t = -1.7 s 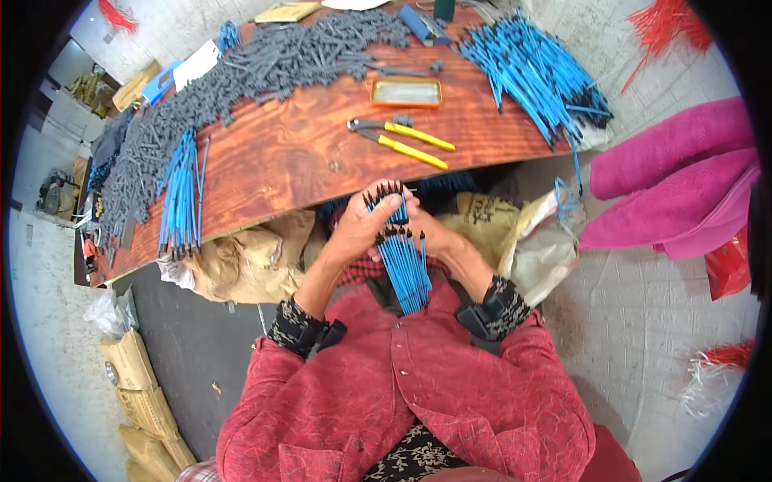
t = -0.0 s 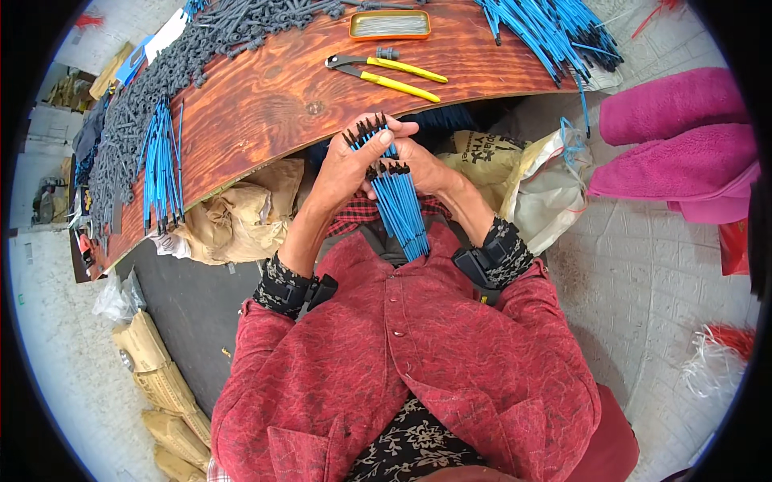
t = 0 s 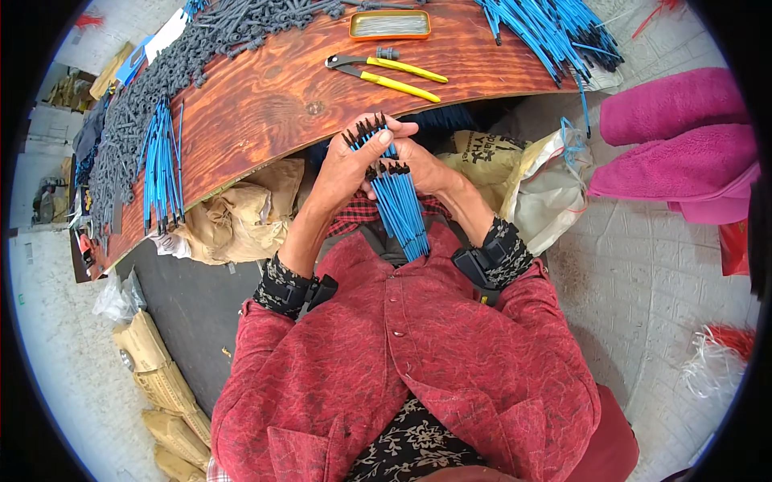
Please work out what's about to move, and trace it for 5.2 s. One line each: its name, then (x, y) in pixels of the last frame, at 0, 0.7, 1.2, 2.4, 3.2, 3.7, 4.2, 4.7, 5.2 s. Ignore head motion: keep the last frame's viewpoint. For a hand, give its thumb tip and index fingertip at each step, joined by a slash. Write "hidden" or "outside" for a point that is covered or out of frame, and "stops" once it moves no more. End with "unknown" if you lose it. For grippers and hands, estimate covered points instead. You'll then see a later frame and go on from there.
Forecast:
bundle of blue umbrella ribs with black tips: (393, 187) (397, 178) (407, 172) (418, 179) (402, 190) (401, 191) (400, 192) (401, 189) (394, 190)
gray plastic umbrella runner: hidden hidden hidden (327, 76) (351, 135) (354, 137) (349, 140) stops
left hand: (388, 132)/(396, 127) (326, 142)/(341, 114) (265, 40)/(271, 35) (324, 77)/(328, 60) (338, 139)/(352, 118) (344, 144)/(353, 120) (340, 150)/(343, 121) (343, 143)/(346, 117) (353, 156)/(340, 120)
right hand: (370, 178)/(360, 167) (378, 159)/(369, 163) (391, 156)/(384, 164) (406, 173)/(392, 164) (386, 171)/(371, 174) (381, 171)/(369, 173) stops

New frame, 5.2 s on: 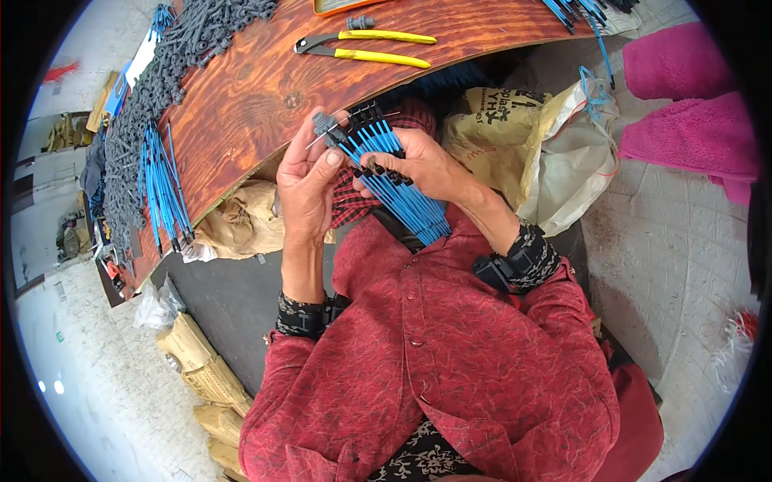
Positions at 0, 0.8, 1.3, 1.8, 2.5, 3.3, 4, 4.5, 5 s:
bundle of blue umbrella ribs with black tips: (391, 178) (387, 187) (384, 189) (384, 190) (383, 193) (376, 199) (304, 202) (302, 214) (304, 216)
gray plastic umbrella runner: (328, 129) (323, 136) (318, 139) (319, 141) (315, 145) (305, 156) (245, 158) (245, 174) (245, 185)
left hand: (336, 150)/(318, 109) (333, 159)/(318, 118) (328, 161)/(314, 122) (333, 159)/(308, 122) (324, 163)/(305, 126) (310, 174)/(305, 130) (253, 173)/(242, 138) (253, 191)/(247, 154) (253, 203)/(253, 164)
right hand: (365, 158)/(356, 162) (355, 162)/(349, 174) (347, 167)/(351, 176) (350, 166)/(351, 177) (348, 173)/(355, 176) (337, 186)/(356, 194) (271, 185)/(286, 194) (272, 202)/(304, 199) (278, 212)/(308, 208)

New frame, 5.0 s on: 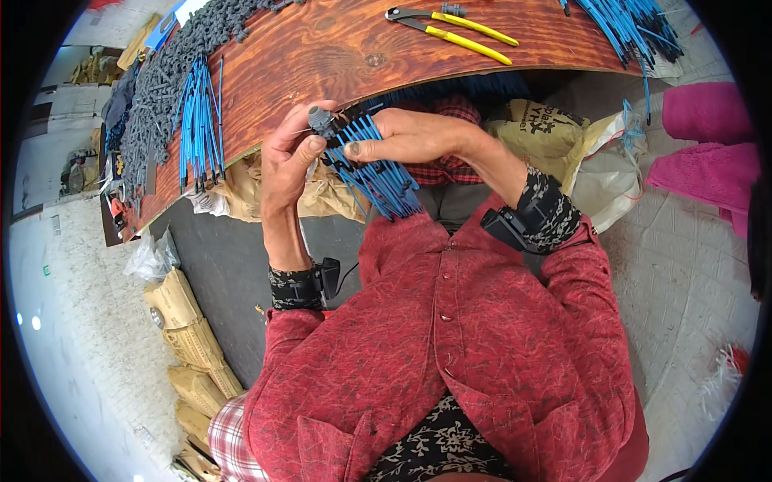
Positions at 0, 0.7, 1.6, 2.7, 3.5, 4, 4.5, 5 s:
bundle of blue umbrella ribs with black tips: (373, 166) (374, 168) (371, 174) (372, 181) (373, 184) (382, 184) (383, 175) (382, 174)
gray plastic umbrella runner: (321, 120) (320, 124) (315, 143) (309, 156) (313, 153) (324, 154) (339, 132) (353, 127)
left hand: (328, 139)/(331, 104) (323, 144)/(331, 110) (316, 167)/(328, 124) (312, 179)/(325, 137) (314, 175)/(315, 133) (319, 179)/(326, 138) (330, 151)/(332, 107) (342, 145)/(351, 111)
right hand: (350, 156)/(371, 163) (346, 162)/(367, 163) (345, 184)/(354, 158) (345, 174)/(366, 159) (349, 167)/(361, 164) (355, 171)/(365, 165) (363, 156)/(381, 150) (376, 149)/(386, 149)

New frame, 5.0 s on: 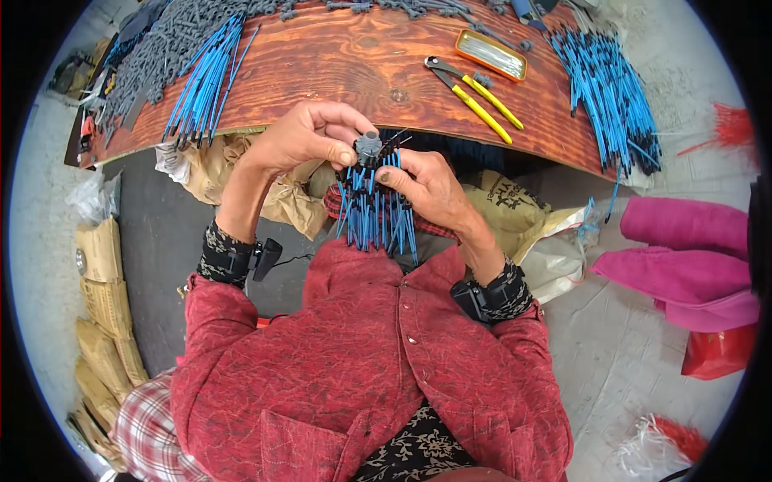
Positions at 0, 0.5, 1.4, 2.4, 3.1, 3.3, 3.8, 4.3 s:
gray plastic umbrella runner: (368, 148) (370, 153) (368, 135) (368, 133) (368, 139) (367, 134) stops
left hand: (354, 160)/(370, 133) (355, 173)/(374, 142) (357, 149)/(351, 122) (354, 145)/(353, 134) (358, 159)/(382, 127) (354, 151)/(374, 122) (356, 149)/(371, 119) (354, 147)/(370, 114)

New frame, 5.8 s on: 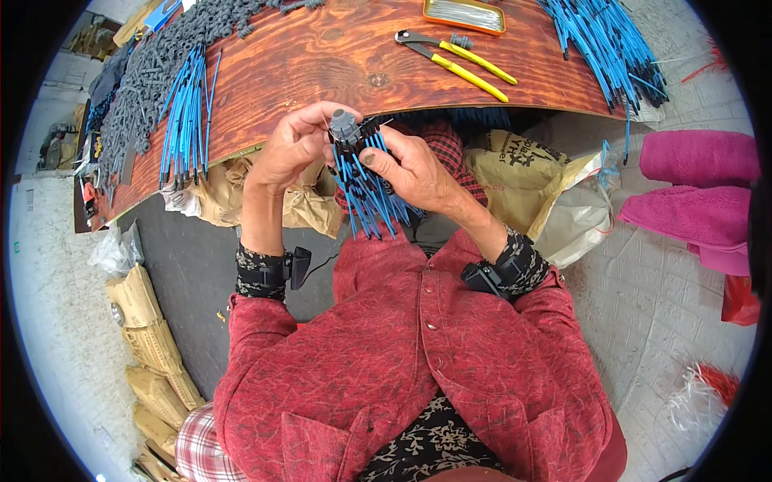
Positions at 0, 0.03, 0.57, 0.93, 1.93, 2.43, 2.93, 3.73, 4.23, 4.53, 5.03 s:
bundle of blue umbrella ribs with black tips: (369, 180) (369, 179) (374, 173) (380, 172) (376, 174) (373, 161) (380, 168) (379, 172) (379, 167) (387, 167) (381, 175)
gray plastic umbrella runner: (344, 125) (344, 125) (347, 109) (331, 81) (333, 47) (333, 47) (333, 47) (333, 47) (333, 47) (333, 48) (334, 112)
left hand: (327, 142)/(355, 119) (325, 137)/(356, 119) (315, 88)/(359, 102) (339, 83)/(330, 80) (351, 137)/(356, 126) (357, 125)/(353, 116) (354, 124)/(351, 119) (354, 124)/(348, 122) (303, 80)/(304, 70) (328, 60)/(326, 39) (322, 123)/(336, 93)
right hand: (363, 157)/(375, 155) (363, 157)/(374, 154) (370, 148)/(380, 150) (377, 141)/(381, 144) (373, 145)/(376, 140) (377, 124)/(385, 118) (373, 128)/(379, 121) (357, 147)/(363, 127) (363, 141)/(364, 122) (370, 141)/(372, 123) (362, 151)/(361, 128)

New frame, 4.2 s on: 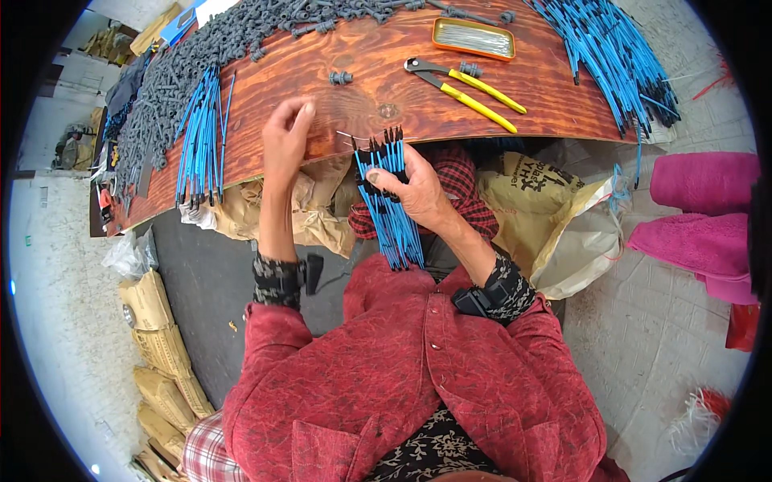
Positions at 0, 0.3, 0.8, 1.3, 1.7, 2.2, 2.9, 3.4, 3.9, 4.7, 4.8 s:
bundle of blue umbrella ribs with black tips: (387, 200) (395, 200) (388, 208) (382, 217) stops
gray plastic umbrella runner: (340, 78) (341, 79) (341, 150) (339, 158) (344, 153) (347, 159) (348, 161) (350, 161) (348, 162) stops
left hand: (313, 109)/(315, 98) (338, 88)/(336, 66) (331, 157)/(345, 125) (329, 163)/(349, 136) (333, 161)/(353, 135) (333, 160)/(356, 140) (319, 169)/(349, 138) (330, 175)/(356, 142) (319, 168)/(354, 146) (339, 189)/(354, 152) (341, 188)/(353, 155)
right hand: (371, 174)/(373, 154) (378, 174)/(381, 155) (370, 186)/(370, 161) (364, 195)/(366, 175) (365, 192)/(366, 171) (366, 193)/(364, 172) (364, 195)/(363, 176) (366, 196)/(365, 173) (364, 198)/(363, 177) stops

